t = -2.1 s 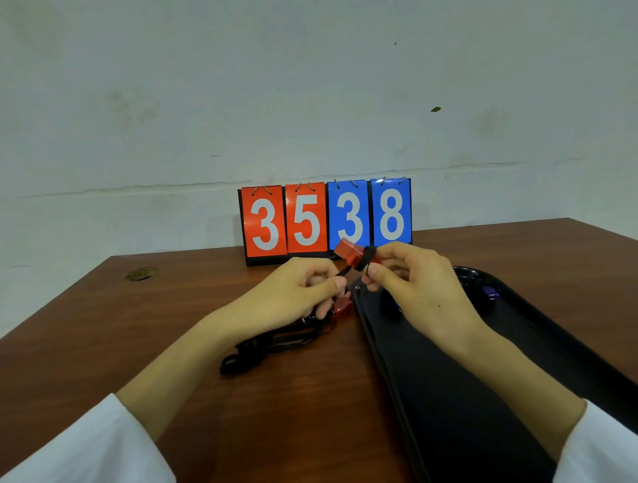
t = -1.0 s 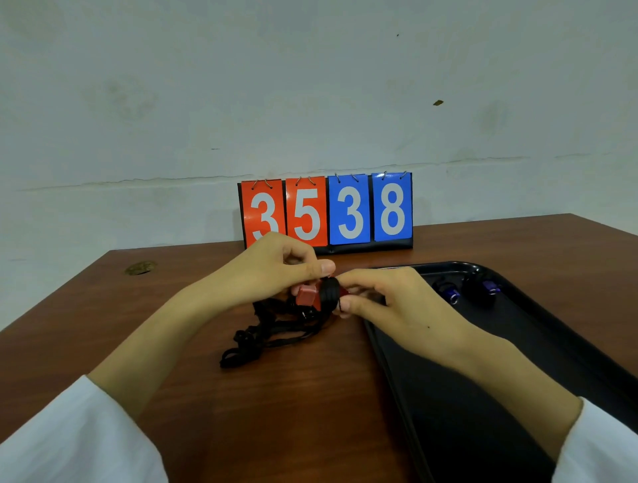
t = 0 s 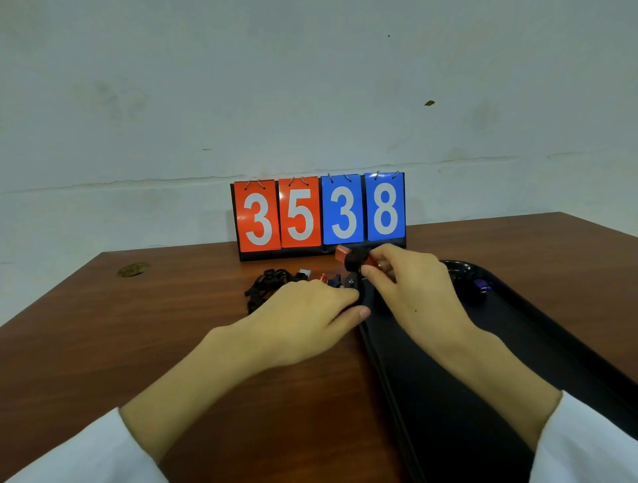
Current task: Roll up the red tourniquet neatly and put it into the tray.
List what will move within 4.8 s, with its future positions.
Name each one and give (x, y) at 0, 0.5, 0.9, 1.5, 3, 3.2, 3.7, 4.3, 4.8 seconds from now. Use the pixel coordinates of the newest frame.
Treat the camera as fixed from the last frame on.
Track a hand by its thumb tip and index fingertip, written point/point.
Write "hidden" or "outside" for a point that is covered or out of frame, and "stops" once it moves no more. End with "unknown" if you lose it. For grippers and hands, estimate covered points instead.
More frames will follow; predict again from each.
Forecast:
red whistle with black lanyard: (356, 259) (313, 304) (316, 286) (347, 260) (337, 293) (335, 299) (338, 291) (335, 301) (324, 303)
left hand: (370, 303)/(351, 318) (342, 264)/(333, 277) (333, 252)/(327, 285) (337, 281)/(342, 288) (329, 288)/(332, 259) (325, 285)/(317, 250) (326, 281)/(339, 274) (326, 296)/(332, 290) (321, 280)/(323, 280)
right hand: (362, 262)/(362, 249) (324, 306)/(319, 298) (328, 291)/(320, 283) (356, 266)/(359, 251) (332, 300)/(335, 294) (339, 296)/(341, 296) (342, 289)/(343, 279) (337, 295)/(339, 290) (328, 300)/(333, 294)

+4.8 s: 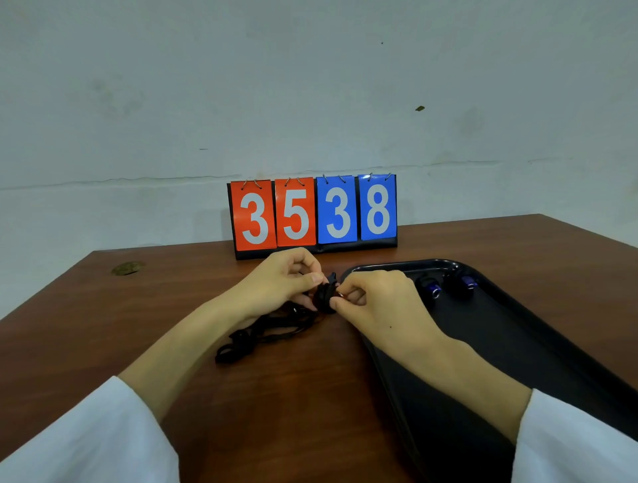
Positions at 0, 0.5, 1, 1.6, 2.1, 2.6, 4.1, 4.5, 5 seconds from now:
red whistle with black lanyard: (325, 297) (378, 333) (418, 326) (415, 333) stops
red whistle with black lanyard: hidden (315, 279) (315, 279) (308, 260) (319, 245) (347, 232) (352, 261) (365, 217) (357, 268)
left hand: (320, 276)/(321, 276) (375, 313)/(376, 312) (317, 288)/(314, 266) (311, 239)/(308, 243) (320, 231)/(324, 258) (338, 247)/(349, 259) (305, 280)/(320, 242) (357, 290)/(364, 258) (335, 284)/(336, 292)
right hand: (328, 295)/(331, 289) (371, 340)/(371, 292) (400, 323)/(406, 309) (352, 276)/(354, 272) (321, 254)/(320, 254) (353, 235)/(343, 236) (333, 263)/(328, 261) (350, 229)/(360, 224) (360, 284)/(358, 260)

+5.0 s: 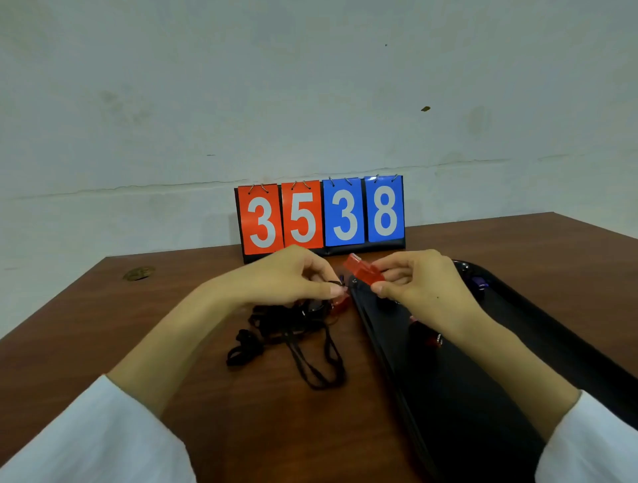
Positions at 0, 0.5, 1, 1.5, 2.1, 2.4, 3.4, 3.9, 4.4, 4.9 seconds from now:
red whistle with black lanyard: (365, 271) (335, 301) (371, 238) (360, 280) (323, 299) (339, 262) (366, 281) (329, 311) (333, 279) (378, 249)
left hand: (343, 287)/(344, 295) (343, 275)/(353, 275) (364, 273)/(373, 291) (362, 284)/(354, 299) (342, 273)/(337, 288) (346, 254)/(342, 291) (363, 283)/(351, 289) (349, 284)/(336, 288) (341, 258)/(323, 293) (350, 274)/(346, 289)
right hand: (369, 286)/(366, 263) (351, 314)/(341, 298) (378, 255)/(381, 237) (358, 288)/(354, 268) (341, 307)/(330, 286) (356, 278)/(353, 253) (367, 288)/(363, 267) (343, 315)/(333, 292) (351, 295)/(341, 273) (385, 262)/(390, 243)

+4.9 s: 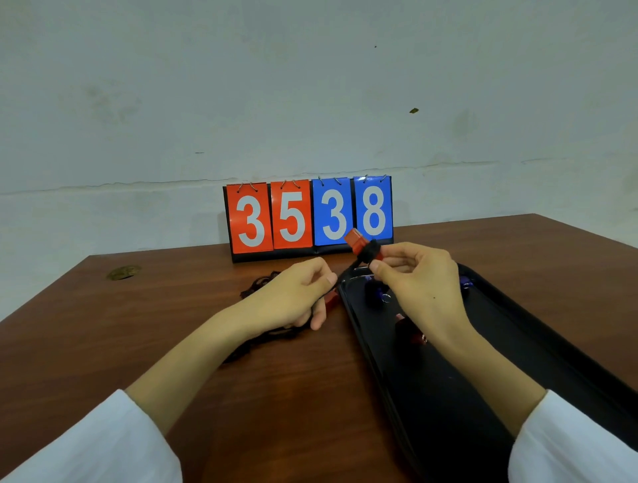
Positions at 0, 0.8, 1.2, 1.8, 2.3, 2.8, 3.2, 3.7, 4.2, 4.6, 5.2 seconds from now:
red whistle with black lanyard: (365, 248) (323, 310) (314, 302) (344, 254) (356, 264) (319, 299) (327, 270) (358, 239) (357, 248) (354, 256) (351, 250)
left hand: (338, 272)/(333, 288) (340, 283)/(329, 287) (331, 271)/(317, 291) (339, 256)/(335, 285) (351, 269)/(348, 271) (333, 259)/(332, 263) (329, 254)/(335, 256) (334, 247)/(341, 233) (339, 246)/(343, 235) (344, 268)/(352, 256) (333, 256)/(337, 243)
right hand: (372, 261)/(377, 242) (334, 311)/(323, 293) (332, 306)/(317, 289) (354, 269)/(350, 249) (364, 274)/(364, 259) (333, 304)/(323, 288) (341, 286)/(332, 267) (359, 251)/(347, 254) (355, 261)/(344, 263) (355, 273)/(343, 273) (356, 265)/(337, 263)

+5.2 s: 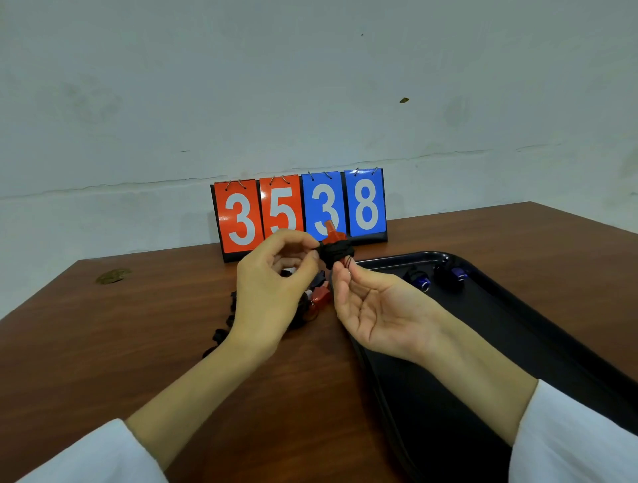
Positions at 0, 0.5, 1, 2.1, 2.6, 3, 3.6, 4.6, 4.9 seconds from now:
red whistle with black lanyard: (335, 247) (339, 248) (340, 253) (333, 245) (335, 242) (333, 245) (327, 247) (420, 252) (445, 303)
left hand: (317, 254)/(320, 240) (324, 259)/(323, 243) (325, 264)/(328, 252) (315, 248)/(311, 215) (322, 255)/(320, 210) (319, 254)/(294, 203) (316, 256)/(315, 215) (383, 296)/(375, 260) (435, 330)/(413, 285)
right hand: (340, 263)/(321, 261) (340, 261)/(327, 263) (342, 266)/(329, 270) (339, 263)/(320, 258) (340, 258)/(327, 257) (338, 263)/(322, 259) (334, 265)/(317, 262) (431, 261)/(430, 257) (452, 302)/(455, 299)

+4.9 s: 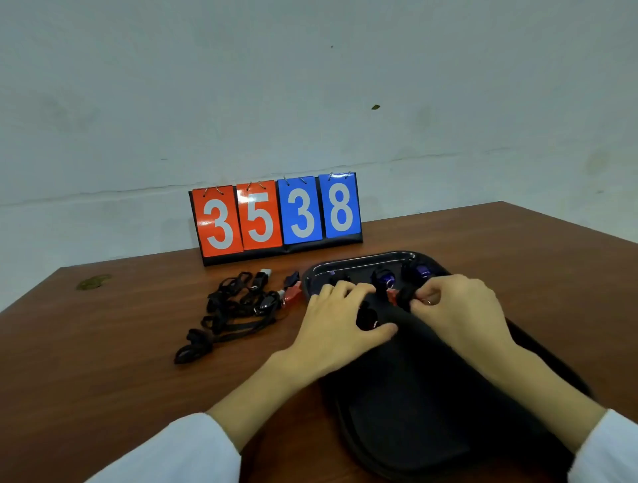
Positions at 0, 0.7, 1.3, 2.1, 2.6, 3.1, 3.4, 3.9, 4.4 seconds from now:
red whistle with black lanyard: (406, 298) (410, 312) stops
red whistle with black lanyard: (292, 294) (292, 294) (292, 294) (292, 294) (284, 294) (274, 249) (307, 227) (267, 315) (304, 230)
left hand: (395, 322)/(377, 282) (368, 302)/(364, 281) (372, 307)/(371, 295) (373, 306)/(354, 273) (293, 296)/(286, 281) (286, 253)/(274, 249) (300, 272)/(293, 233) (241, 261)/(248, 253) (212, 297)/(226, 267)
right hand: (410, 296)/(414, 293) (391, 255)/(399, 258) (375, 251)/(389, 249) (377, 279)/(397, 263) (275, 290)/(284, 286) (276, 252)/(279, 255) (299, 230)/(305, 225) (260, 298)/(265, 313) (312, 219)/(295, 234)

